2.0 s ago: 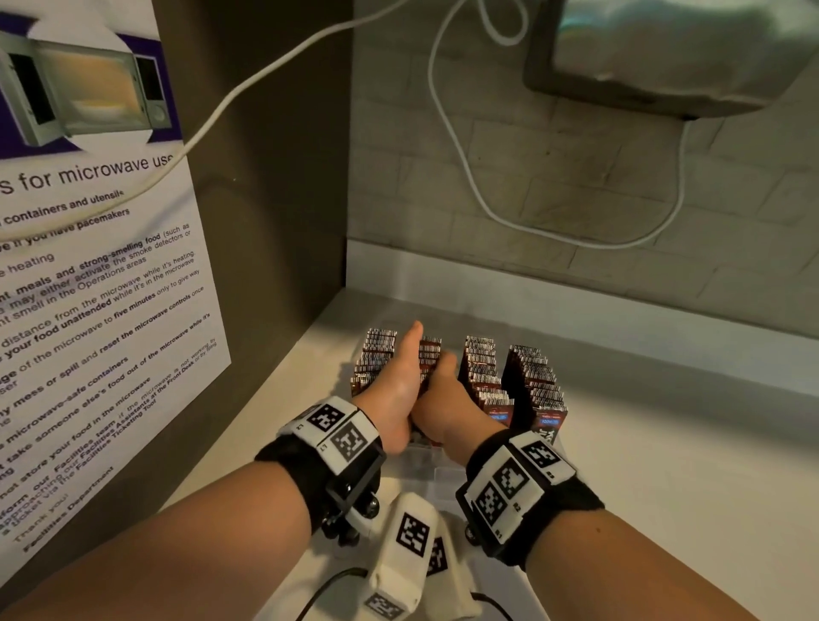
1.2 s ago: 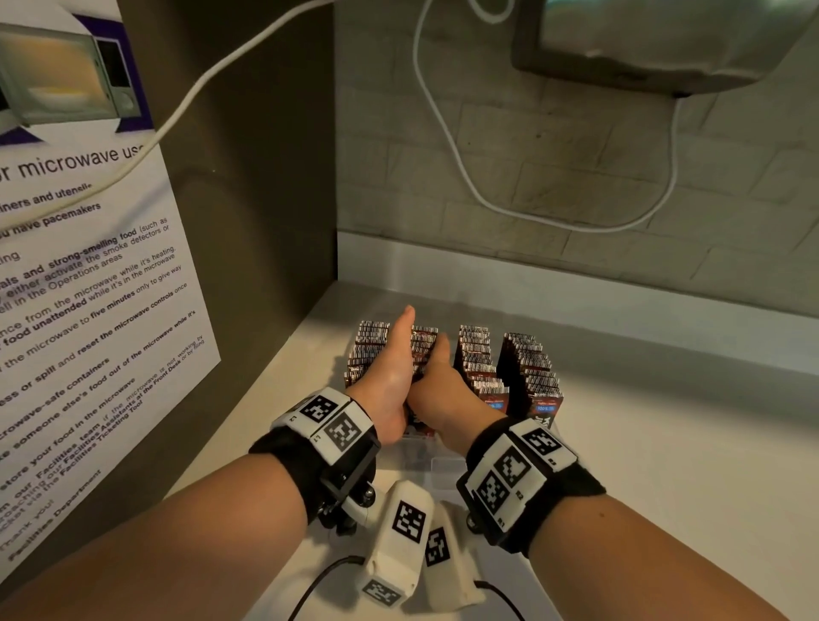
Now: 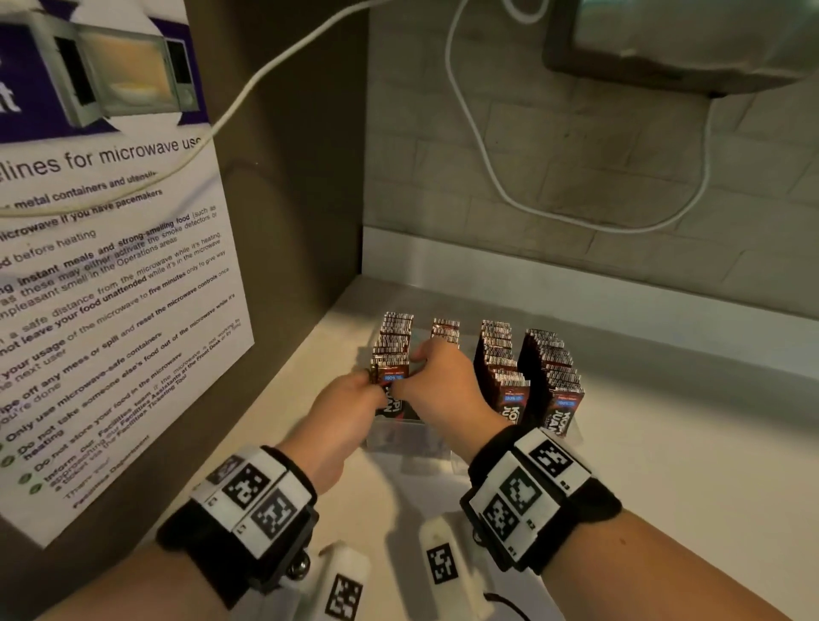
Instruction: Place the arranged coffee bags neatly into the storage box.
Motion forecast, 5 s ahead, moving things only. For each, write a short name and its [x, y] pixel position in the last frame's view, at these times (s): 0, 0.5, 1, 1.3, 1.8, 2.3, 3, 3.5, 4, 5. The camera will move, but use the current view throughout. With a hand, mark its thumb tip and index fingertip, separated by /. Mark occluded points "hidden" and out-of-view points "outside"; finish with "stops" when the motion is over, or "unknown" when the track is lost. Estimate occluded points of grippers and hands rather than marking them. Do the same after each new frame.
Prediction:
red and black coffee sachet bunch: [390, 391] [390, 387] [439, 341] [463, 367] [446, 373] [444, 371] [451, 374] [441, 381] [446, 381] [441, 388]
left hand: [395, 399]/[409, 391] [402, 409]/[408, 378] [375, 344]/[385, 337] [390, 361]/[398, 336] [404, 388]/[410, 359] [380, 365]/[372, 356] [445, 313]/[456, 345] [444, 295]/[442, 337] [453, 291]/[445, 345] [451, 291]/[449, 340]
right hand: [393, 381]/[405, 373] [374, 394]/[376, 369] [445, 316]/[449, 309] [470, 337]/[469, 327] [458, 343]/[451, 329] [464, 339]/[455, 314] [432, 351]/[449, 341] [440, 374]/[460, 343] [438, 386]/[439, 384] [431, 397]/[437, 374]

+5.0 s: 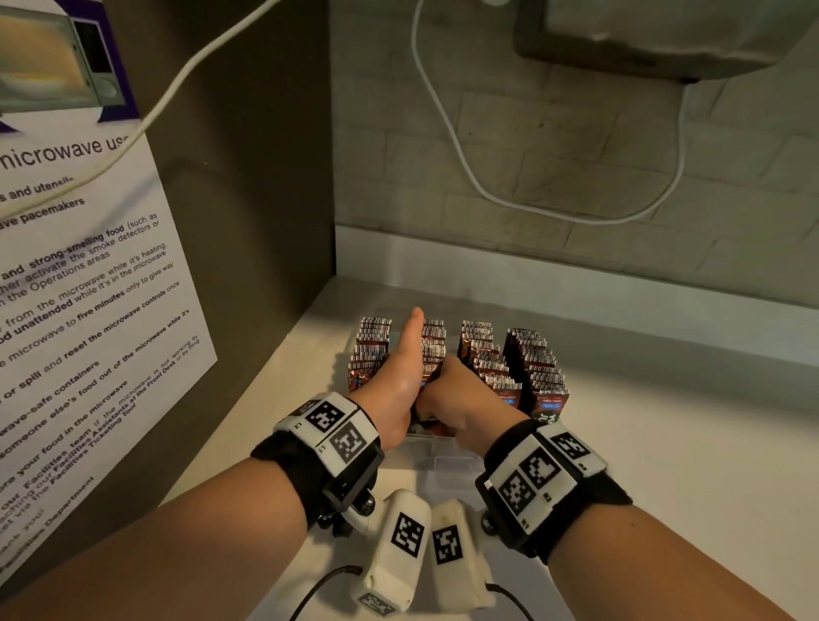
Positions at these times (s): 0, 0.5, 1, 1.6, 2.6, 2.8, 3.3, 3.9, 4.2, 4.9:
red and black coffee sachet: [508, 399] [508, 399] [508, 399] [508, 399] [495, 413] [495, 411] [490, 407] [371, 389] [367, 396] [365, 402]
left hand: [427, 295]/[429, 343] [422, 285]/[424, 338] [341, 258]/[358, 276] [348, 326]/[393, 357] [472, 395]/[484, 380] [502, 405]/[493, 373] [486, 377]/[489, 354] [367, 350]/[372, 338] [364, 363]/[371, 349] [365, 390]/[385, 389]
right hand: [412, 406]/[418, 380] [418, 401]/[418, 384] [433, 332]/[452, 293] [355, 384]/[353, 366] [508, 386]/[486, 377] [500, 396]/[494, 382] [495, 383]/[494, 368] [498, 372]/[470, 359] [431, 377]/[410, 364] [365, 411]/[370, 413]

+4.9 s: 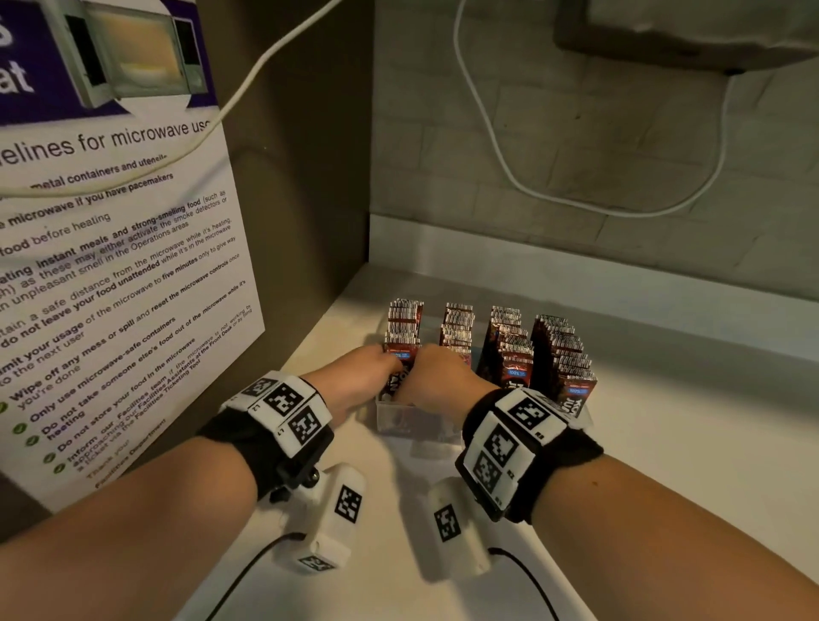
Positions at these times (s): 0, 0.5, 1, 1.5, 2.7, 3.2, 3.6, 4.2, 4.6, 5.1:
left hand: [397, 365]/[416, 366] [402, 363]/[421, 341] [396, 360]/[418, 318] [388, 362]/[386, 309] [455, 276]/[453, 320] [470, 249]/[461, 288] [511, 269]/[511, 314] [507, 291]/[521, 343] [513, 285]/[517, 330] [522, 279]/[516, 321]
right hand: [397, 386]/[401, 388] [391, 385]/[393, 384] [373, 398]/[386, 369] [389, 386]/[398, 371] [454, 363]/[440, 353] [509, 343]/[494, 348] [515, 378]/[517, 379] [496, 373]/[503, 346] [494, 373]/[513, 340] [500, 367]/[508, 338]

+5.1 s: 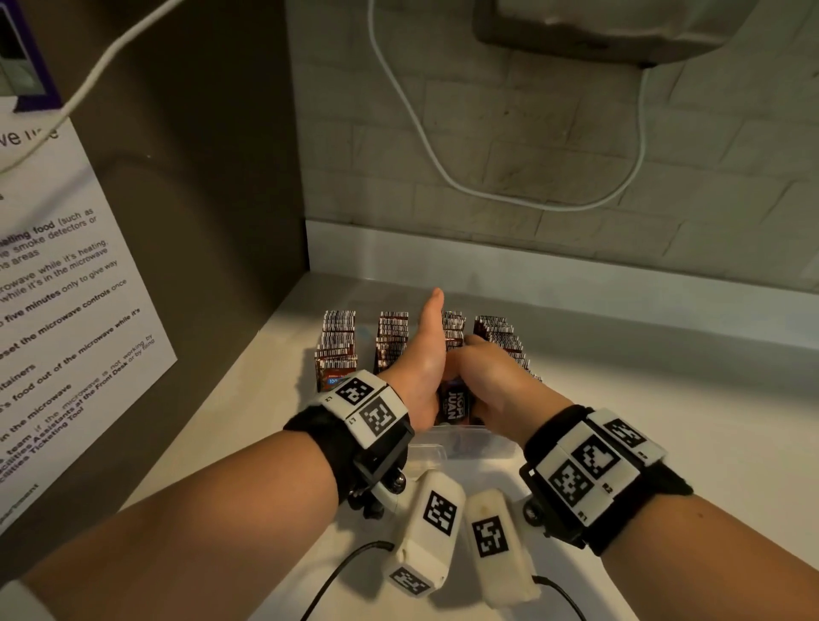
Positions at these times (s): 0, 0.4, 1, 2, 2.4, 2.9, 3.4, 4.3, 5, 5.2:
red and black coffee sachet: [335, 383] [335, 383] [335, 383] [335, 383] [335, 383] [335, 383] [335, 383] [332, 387] [327, 412] [329, 410]
left hand: [452, 285]/[455, 325] [368, 244]/[393, 266] [377, 286]/[420, 343] [385, 291]/[416, 343] [382, 288]/[404, 336] [373, 329]/[386, 322] [356, 329]/[367, 328] [355, 361]/[352, 333] [345, 360]/[356, 331] [344, 366]/[357, 346]
right hand: [440, 376]/[449, 343] [450, 315]/[449, 283] [379, 311]/[368, 349] [388, 312]/[368, 346] [388, 299]/[377, 336] [516, 353]/[505, 341] [514, 374]/[515, 362] [522, 350]/[508, 340] [506, 395]/[512, 371] [506, 393]/[511, 374]

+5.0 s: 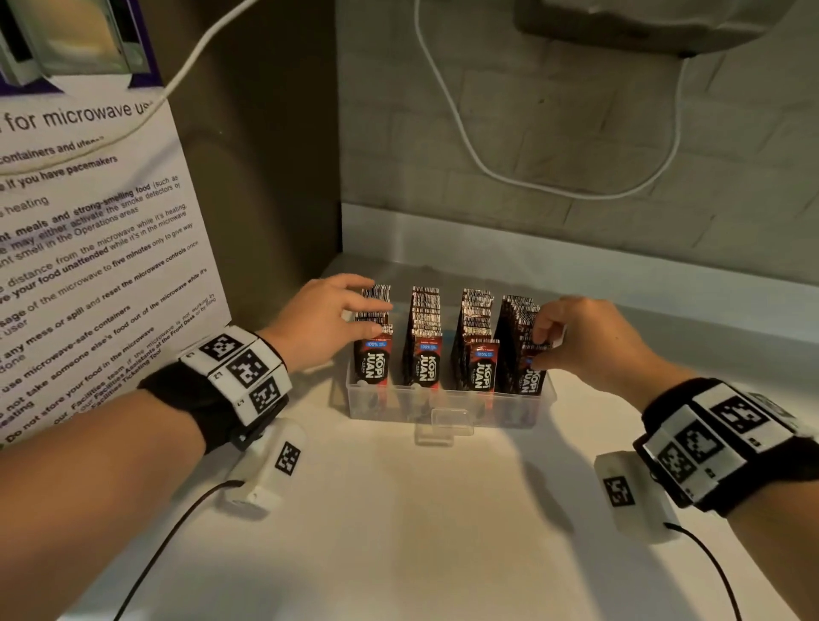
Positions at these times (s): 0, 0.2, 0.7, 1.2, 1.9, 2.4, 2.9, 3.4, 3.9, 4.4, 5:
red and black coffee sachet: [532, 371] [533, 371] [536, 370] [445, 335] [429, 357] [424, 359] [424, 359] [426, 366] hidden hidden hidden
left hand: [381, 328]/[391, 303] [380, 334]/[391, 317] [391, 339]/[410, 306] [421, 281]/[418, 268] [424, 251]/[421, 287] [417, 256]/[415, 306] [422, 266]/[435, 304] [423, 259]/[423, 300] [447, 241]/[454, 259] [472, 259]/[474, 320] [474, 261]/[471, 309]
right hand: [530, 369]/[537, 345] [530, 366]/[536, 349] [540, 365]/[541, 350] [464, 302]/[462, 292] [430, 356]/[441, 320] [428, 359]/[438, 331] [418, 368]/[436, 337] [416, 353]/[442, 319] [491, 305]/[496, 279] [481, 365]/[489, 348] [468, 367]/[483, 339]

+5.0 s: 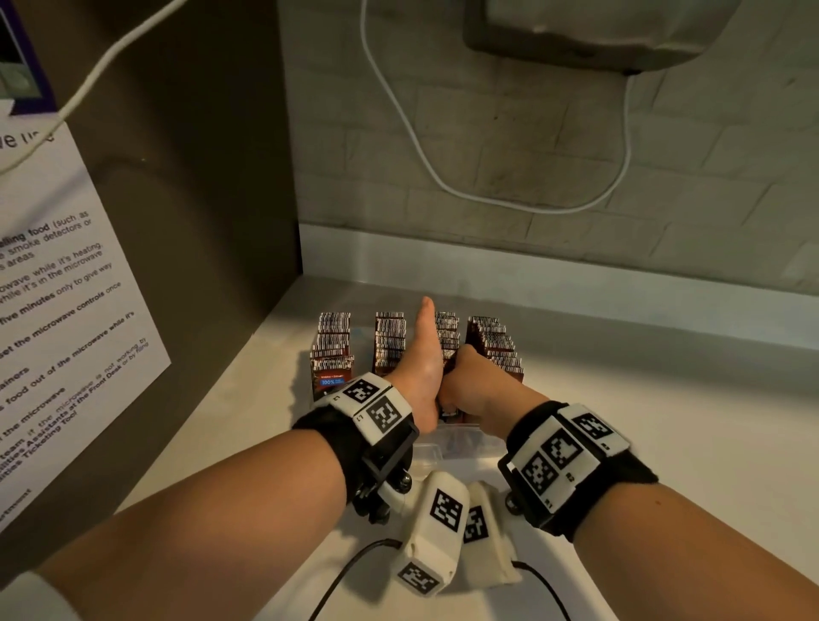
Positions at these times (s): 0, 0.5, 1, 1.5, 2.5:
left hand: [435, 286]/[437, 332] [441, 288]/[433, 323] [419, 250]/[427, 258] [355, 404]/[332, 393] [357, 382]/[289, 320]
right hand: [436, 395]/[451, 362] [422, 384]/[453, 352] [474, 323]/[471, 289] [488, 421]/[494, 415] [480, 424]/[485, 416]

